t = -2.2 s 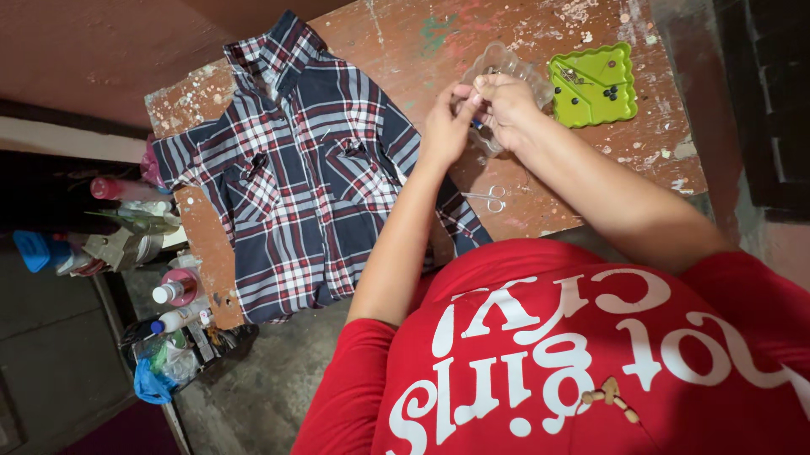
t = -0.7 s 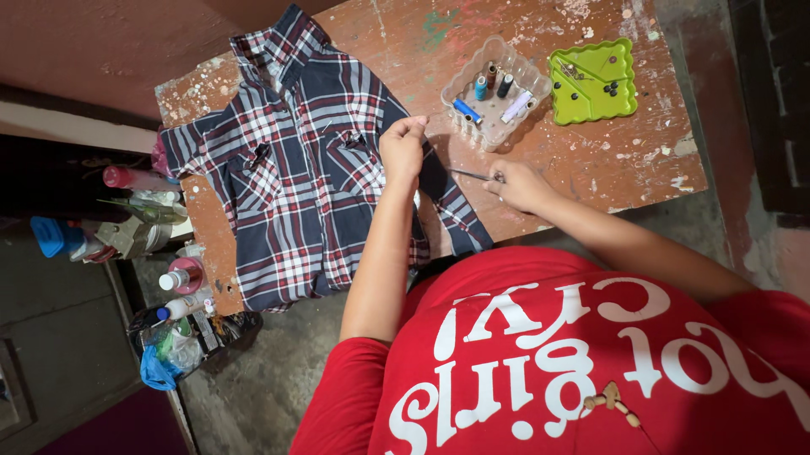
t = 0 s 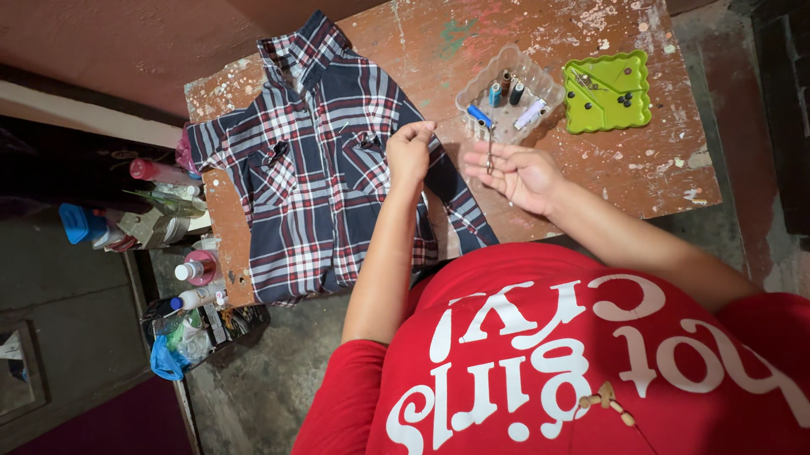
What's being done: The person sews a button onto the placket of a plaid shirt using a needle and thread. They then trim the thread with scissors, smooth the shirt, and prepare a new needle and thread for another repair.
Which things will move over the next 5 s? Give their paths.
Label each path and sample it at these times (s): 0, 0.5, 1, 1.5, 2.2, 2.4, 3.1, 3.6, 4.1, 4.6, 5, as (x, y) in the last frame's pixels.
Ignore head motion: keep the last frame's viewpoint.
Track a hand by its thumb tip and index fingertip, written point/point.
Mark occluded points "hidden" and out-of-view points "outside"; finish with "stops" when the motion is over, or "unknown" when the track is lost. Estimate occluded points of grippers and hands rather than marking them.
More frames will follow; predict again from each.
small silver scissors: (490, 154) (476, 159) (479, 163) (521, 187) (537, 186) stops
length of thin thread: hidden (446, 122) (446, 123) (454, 122) (470, 122) (467, 128) (473, 108) (440, 114) (412, 112) (394, 128) hidden
left hand: (430, 124)/(434, 125) (431, 124)/(434, 126) (429, 125)/(432, 127) (430, 122)/(433, 124) (462, 119)/(461, 118) (450, 119)/(447, 115) (462, 112)/(463, 112) (439, 112)/(436, 111) (356, 134)/(358, 134) (290, 165)/(288, 165) (286, 167)/(280, 165)
right hand: (502, 159)/(477, 148) (484, 168)/(471, 179) (480, 182)/(478, 188) (541, 191)/(544, 187) (477, 130)/(477, 123) (485, 143)/(485, 142) (487, 106)/(486, 98) (447, 129)/(440, 109) (467, 93)/(465, 88) (494, 88)/(498, 87) (478, 136)/(481, 131)

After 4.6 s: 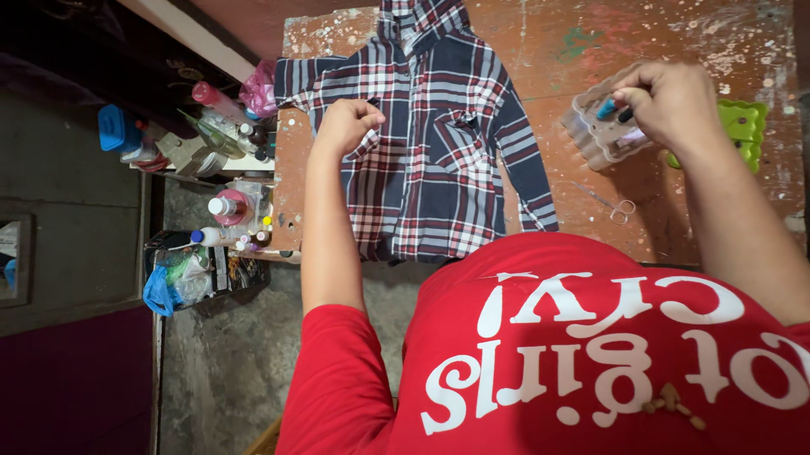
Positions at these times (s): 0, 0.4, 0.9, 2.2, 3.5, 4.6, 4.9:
length of thin thread: (500, 107) hidden hidden (606, 99) (620, 113) (616, 110) (613, 112)
left hand: (380, 118)/(376, 117) (371, 120)/(366, 116) (538, 124)/(536, 100) (574, 106)/(574, 112) (617, 127)/(605, 132) (609, 112)/(603, 116) (607, 112)/(600, 118)
right hand: (618, 94)/(621, 94) (580, 138)/(583, 135) (565, 147)/(569, 139) (646, 97)/(640, 84) (625, 115)/(631, 102) (622, 107)/(634, 124) (620, 109)/(639, 124)

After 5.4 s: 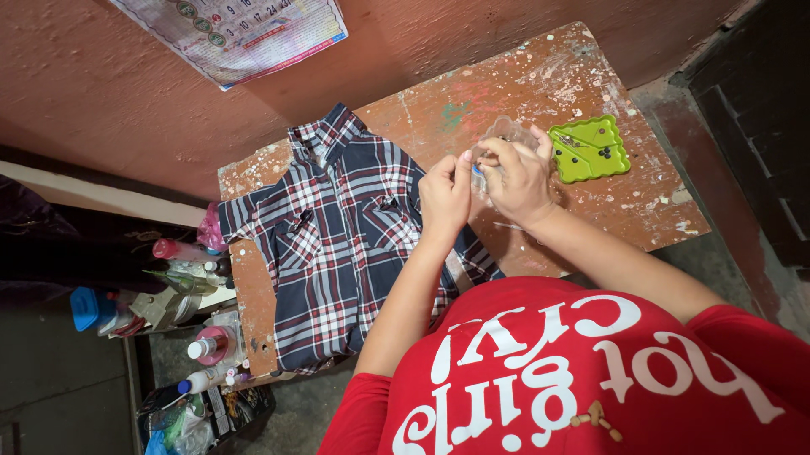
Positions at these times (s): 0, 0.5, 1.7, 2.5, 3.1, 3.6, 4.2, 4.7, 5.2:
length of thin thread: (472, 153) (470, 158) (476, 168) (522, 176) (556, 196) hidden hidden hidden hidden
left hand: (469, 154)/(464, 176) (479, 160)/(466, 184) (471, 172)/(460, 184) (466, 191)/(462, 194) (497, 199)/(490, 198) (524, 206)/(516, 206) (542, 204)/(532, 209) (546, 200)/(544, 204) (557, 199)/(551, 203)
right hand: (486, 163)/(482, 148) (485, 168)/(475, 157) (492, 170)/(503, 161) (641, 145)/(646, 140) (627, 195)/(629, 185) (636, 181)/(640, 177) (610, 170)/(612, 165) (623, 167)/(619, 162) (610, 176)/(616, 170)

